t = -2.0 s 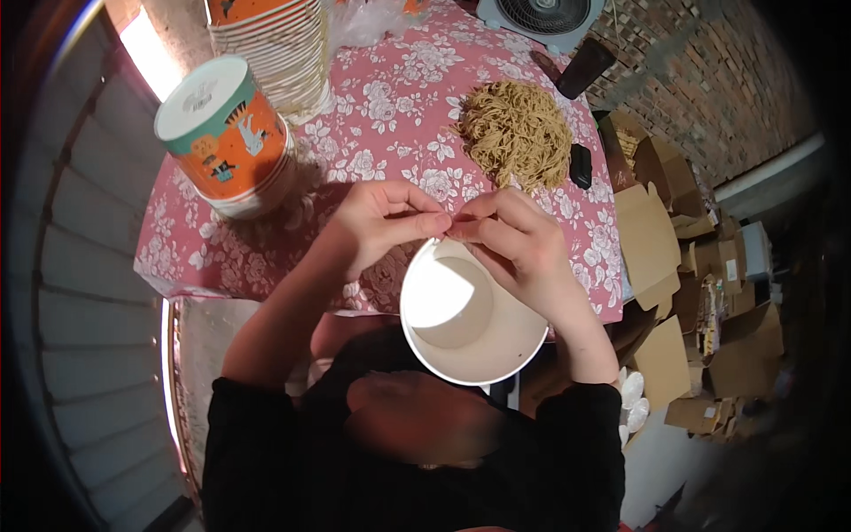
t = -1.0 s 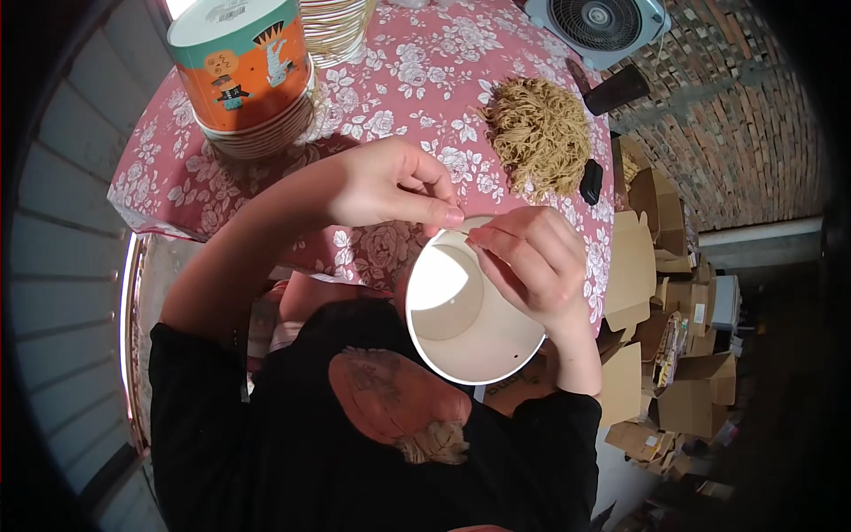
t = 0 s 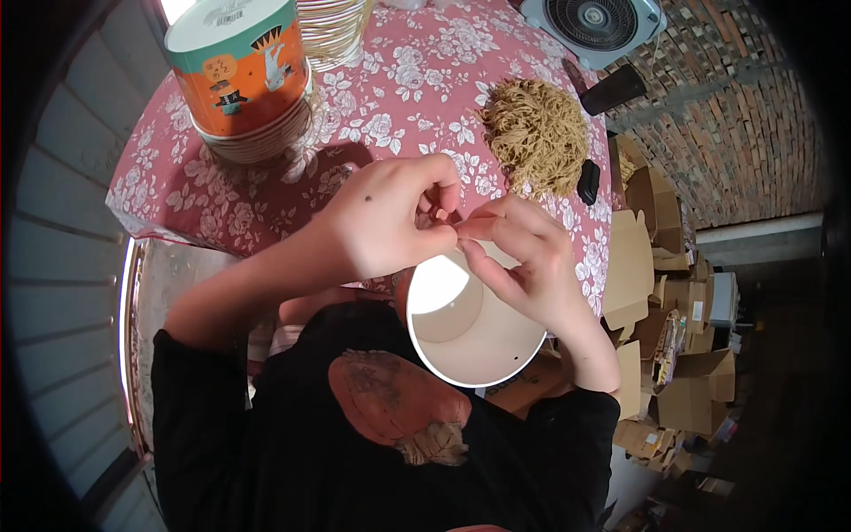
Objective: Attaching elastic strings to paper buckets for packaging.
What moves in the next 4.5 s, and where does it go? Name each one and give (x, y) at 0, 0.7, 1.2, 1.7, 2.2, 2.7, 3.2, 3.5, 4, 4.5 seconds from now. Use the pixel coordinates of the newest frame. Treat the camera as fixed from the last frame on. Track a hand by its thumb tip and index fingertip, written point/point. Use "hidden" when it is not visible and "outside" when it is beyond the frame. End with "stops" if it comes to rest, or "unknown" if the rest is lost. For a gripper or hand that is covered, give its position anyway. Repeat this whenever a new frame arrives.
tan elastic string: (453, 226) (457, 210) (463, 205) (469, 203) (474, 202) (477, 207) (474, 206) stops
left hand: (441, 233)/(436, 211) (450, 217)/(433, 199) (458, 206)/(435, 193) (458, 203)/(434, 192) (465, 201)/(425, 198) (466, 204)/(429, 206) (462, 208)/(436, 190) (456, 206)/(438, 190) (456, 234)/(461, 223) (456, 220)/(448, 209)
right hand: (465, 248)/(466, 232) (476, 228)/(469, 215) (476, 224)/(476, 213) (481, 212)/(477, 198) (484, 207)/(483, 197) (488, 210)/(504, 188) (483, 216)/(497, 206) (484, 210)/(511, 186) (484, 213)/(513, 172) (481, 214)/(507, 184)

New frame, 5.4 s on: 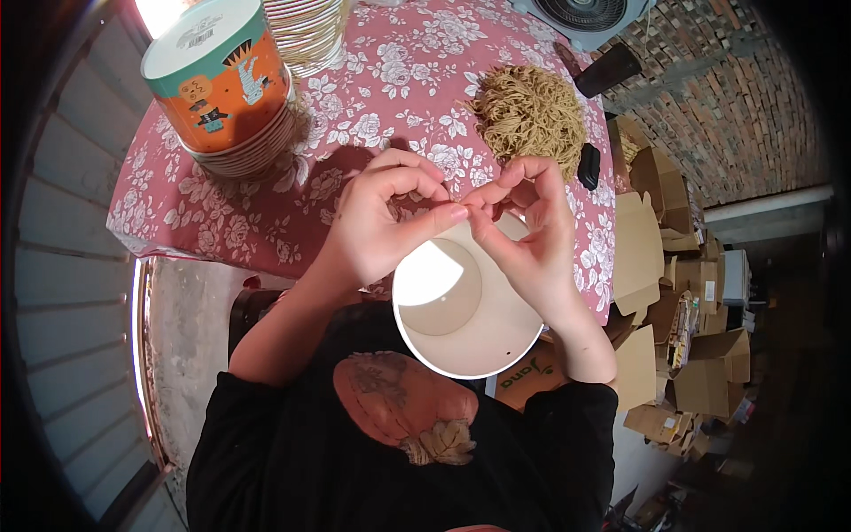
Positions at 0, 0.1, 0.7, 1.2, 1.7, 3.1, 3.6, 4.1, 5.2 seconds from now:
tan elastic string: (460, 203) (458, 206) (458, 207) (470, 207) (466, 215) (442, 205) (440, 208) (442, 209) (430, 209)
left hand: (454, 217)/(443, 205) (451, 221)/(443, 207) (442, 222)/(441, 201) (450, 225)/(453, 211) (443, 228)/(444, 216) (443, 222)/(448, 197) (422, 195)/(431, 167) (421, 210)/(430, 193) (428, 223)/(434, 202)
right hand: (470, 215)/(502, 182) (470, 218)/(501, 185) (469, 215)/(501, 184) (477, 215)/(502, 180) (474, 221)/(498, 181) (448, 228)/(459, 210) (443, 228)/(459, 214) stops

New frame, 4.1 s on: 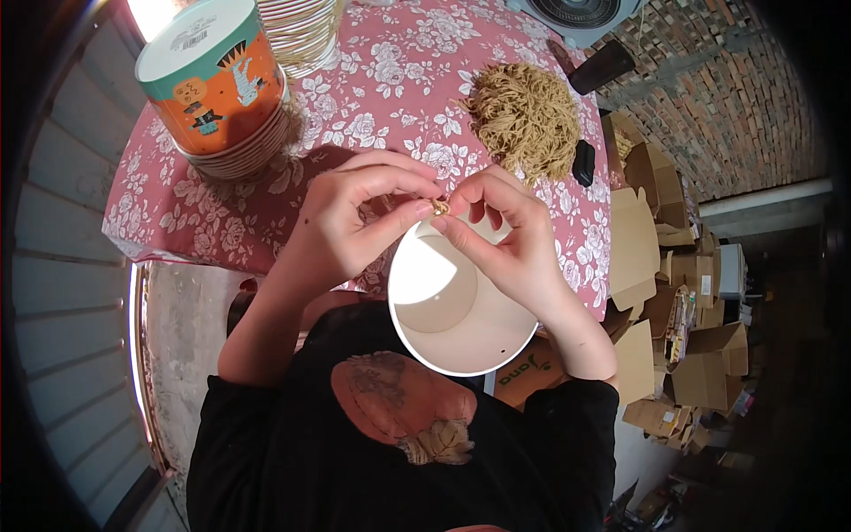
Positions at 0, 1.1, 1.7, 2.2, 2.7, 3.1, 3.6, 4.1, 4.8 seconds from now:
tan elastic string: (439, 207) (427, 208) (427, 215) (417, 215) (432, 198) (429, 197) (426, 158) (407, 202) (409, 193)
left hand: (417, 209)/(426, 191) (425, 222)/(430, 201) (397, 221)/(400, 206) (385, 222)/(386, 208) (412, 192)/(412, 177) (449, 159)/(451, 141) (412, 85)/(412, 65) (415, 210)/(394, 152) (399, 229)/(386, 163)
right hand: (439, 225)/(457, 213) (445, 226)/(459, 214) (449, 231)/(455, 217) (448, 234)/(454, 220) (446, 210)/(459, 191) (444, 189)/(444, 175) (433, 203)/(433, 194) (433, 205)/(426, 202) (425, 189)/(426, 191)

